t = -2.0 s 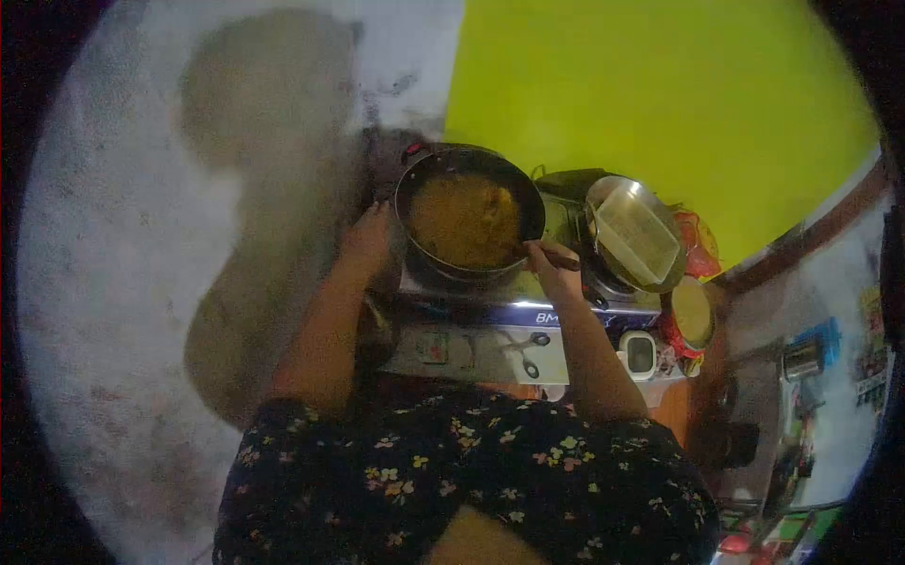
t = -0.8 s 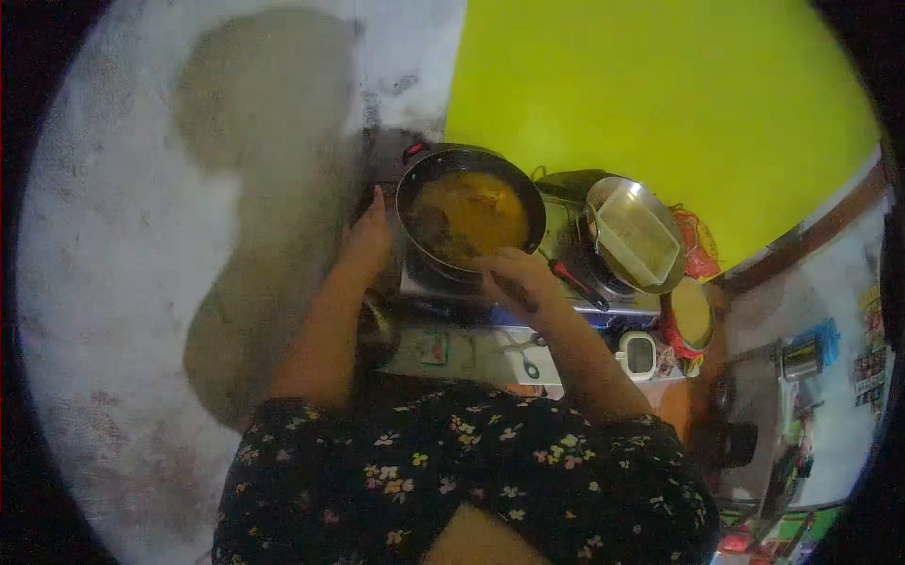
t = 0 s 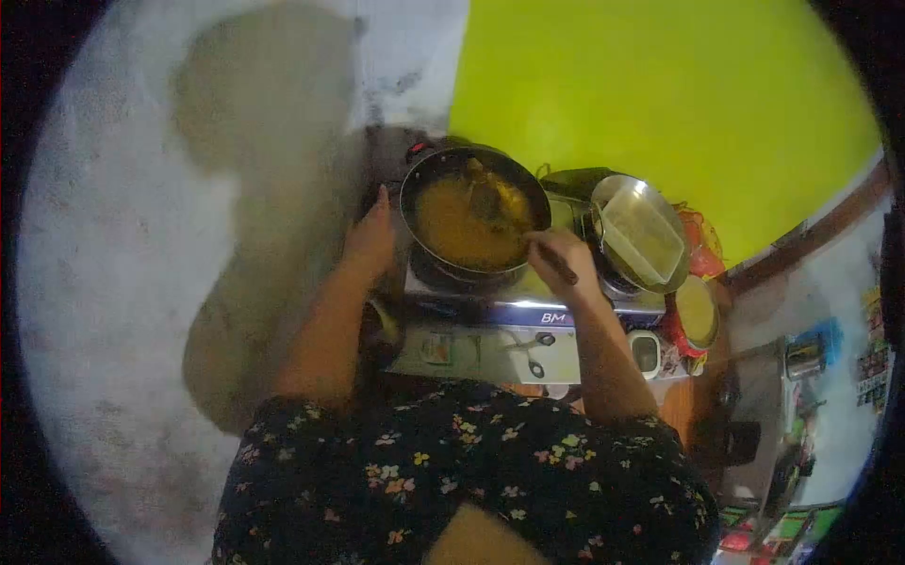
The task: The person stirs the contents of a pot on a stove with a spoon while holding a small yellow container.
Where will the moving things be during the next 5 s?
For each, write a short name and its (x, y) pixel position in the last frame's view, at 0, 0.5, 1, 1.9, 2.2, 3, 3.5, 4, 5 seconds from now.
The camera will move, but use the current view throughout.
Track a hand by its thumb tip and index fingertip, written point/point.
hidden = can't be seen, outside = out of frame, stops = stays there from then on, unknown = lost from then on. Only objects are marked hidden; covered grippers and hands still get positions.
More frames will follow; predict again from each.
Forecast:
metal ladle with dark wooden handle: (523, 236) (529, 199) (538, 207) (528, 208) (530, 197) (542, 211) (551, 201) (558, 195) (531, 209)
right hand: (535, 257)/(531, 238) (543, 211)/(544, 203) (560, 218)/(555, 210) (540, 207)/(535, 206) (544, 203)/(539, 197) (553, 218)/(551, 212) (568, 204)/(560, 199) (566, 211)/(567, 205) (546, 216)/(542, 211)

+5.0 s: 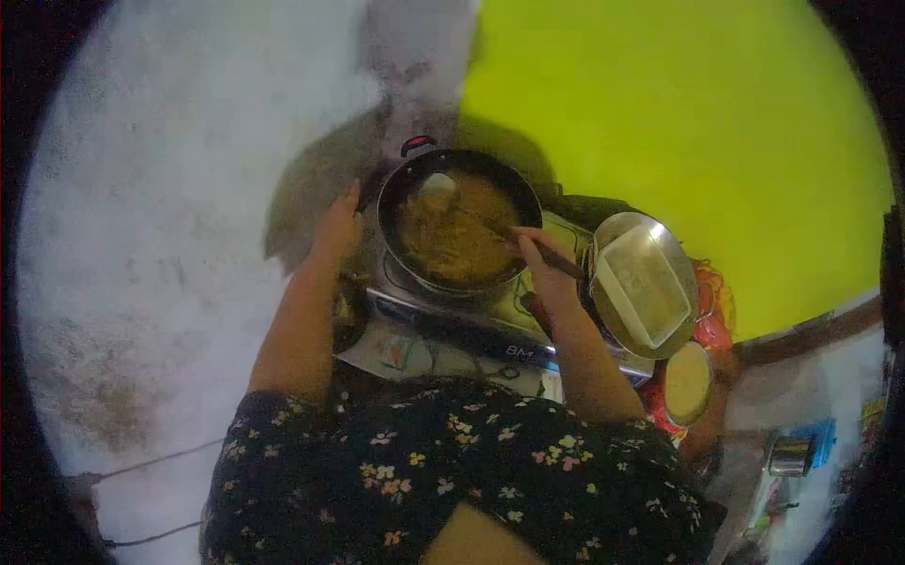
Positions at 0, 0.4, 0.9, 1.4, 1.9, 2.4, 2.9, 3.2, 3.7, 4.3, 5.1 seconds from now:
metal ladle with dark wooden handle: (505, 230) (479, 236) (485, 244) (517, 221) (482, 223) (539, 214) (518, 242) (514, 230) (520, 240) (525, 213) (516, 230)
right hand: (520, 242)/(517, 235) (497, 256)/(494, 242) (499, 279)/(489, 256) (520, 249)/(518, 222) (496, 259)/(482, 232) (557, 234)/(551, 216) (540, 250)/(537, 239) (530, 243)/(528, 234) (545, 247)/(541, 239) (543, 226)/(543, 215) (526, 236)/(523, 233)

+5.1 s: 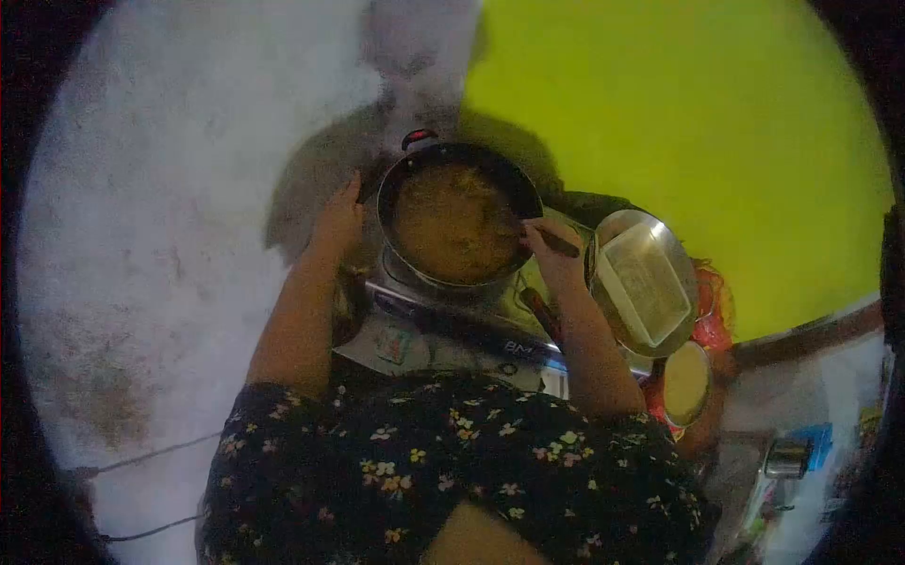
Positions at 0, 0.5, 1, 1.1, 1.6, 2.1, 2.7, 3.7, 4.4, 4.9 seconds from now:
metal ladle with dark wooden handle: (518, 226) (536, 215) (526, 242) (525, 239) (546, 221) (520, 245) stops
right hand: (527, 232)/(525, 228) (544, 232)/(545, 224) (534, 241)/(532, 241) (533, 242)/(531, 241) (556, 244)/(557, 237) (532, 243)/(532, 248) (525, 255)/(527, 255) (540, 258)/(541, 255) (521, 264)/(526, 255) (542, 254)/(541, 255)

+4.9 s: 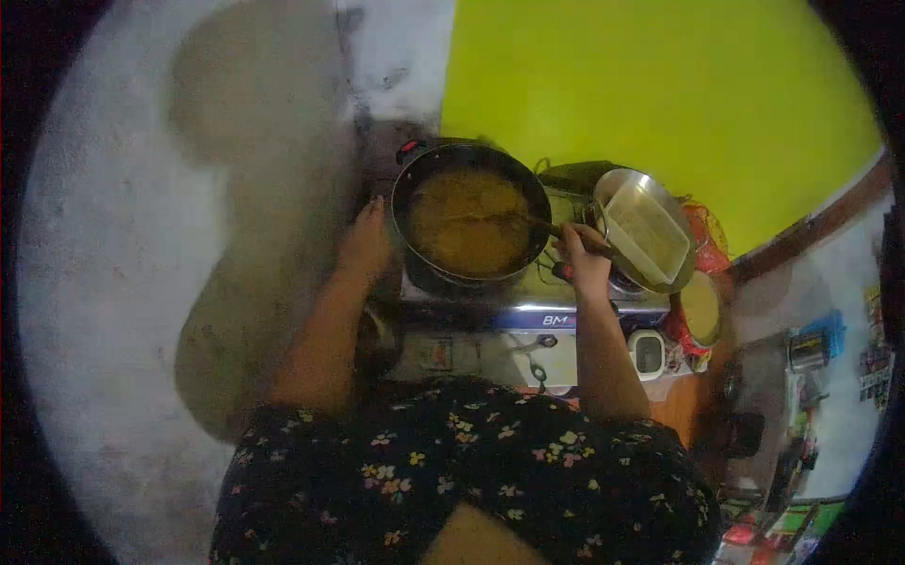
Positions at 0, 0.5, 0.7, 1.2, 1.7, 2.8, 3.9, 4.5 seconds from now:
metal ladle with dark wooden handle: (546, 227) (522, 210) (531, 209) (549, 228) (529, 236) (545, 231) (518, 207) (537, 224)
right hand: (568, 229)/(565, 230) (535, 221)/(536, 214) (541, 226)/(544, 216) (570, 231)/(567, 230) (552, 241)/(548, 238) (570, 232)/(565, 234) (529, 226)/(529, 217) (545, 243)/(547, 231)

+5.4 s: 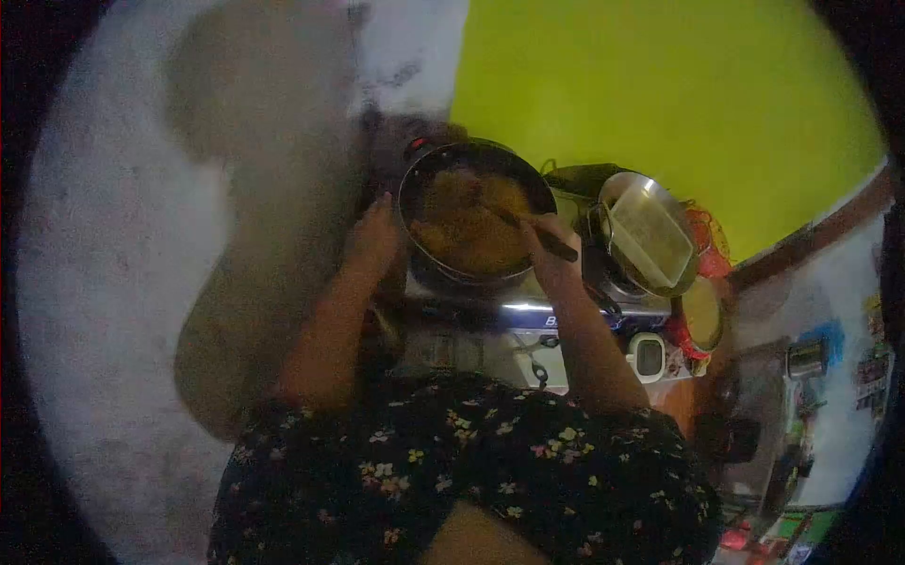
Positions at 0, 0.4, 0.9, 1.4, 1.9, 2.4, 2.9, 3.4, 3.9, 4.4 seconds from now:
metal ladle with dark wooden handle: (512, 220) (491, 220) (488, 255) (515, 241) (540, 232) (522, 247) (521, 244) (515, 252) (486, 262) (496, 247)
right hand: (524, 227)/(525, 219) (507, 241)/(503, 223) (501, 273)/(497, 258) (521, 273)/(519, 251) (549, 252)/(549, 243) (535, 256)/(537, 251) (534, 261)/(530, 250) (526, 271)/(526, 255) (499, 286)/(496, 270) (508, 274)/(506, 260)

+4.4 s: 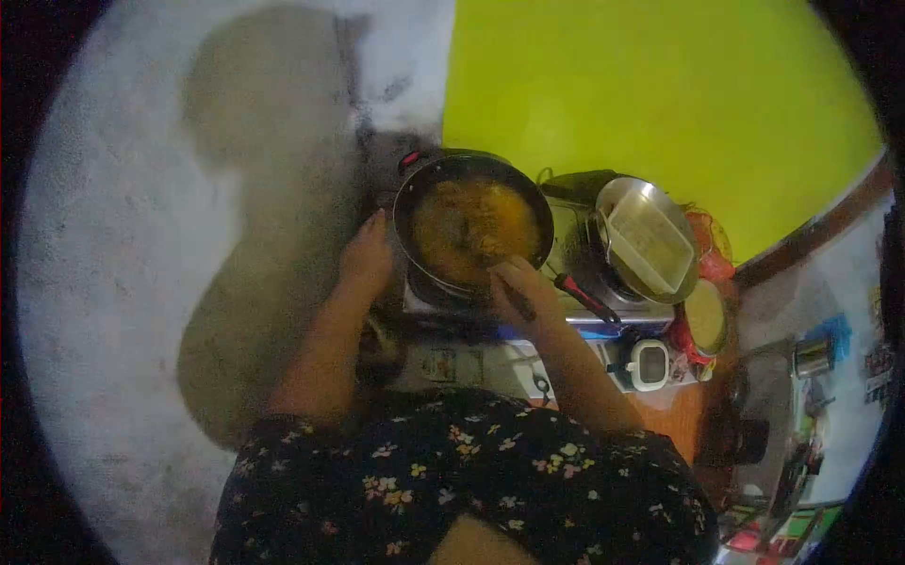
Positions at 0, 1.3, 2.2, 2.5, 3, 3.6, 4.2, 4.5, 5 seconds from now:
metal ladle with dark wooden handle: (486, 261) (525, 237) (478, 251) (475, 252) (552, 222) (511, 231) (516, 247) (509, 254) (503, 276)
right hand: (500, 287)/(497, 274) (542, 242)/(540, 241) (489, 266)/(486, 254) (484, 277)/(482, 264) (558, 249)/(555, 232) (524, 233)/(521, 233) (522, 253)/(520, 243) (522, 278)/(517, 266) (524, 297)/(519, 287)

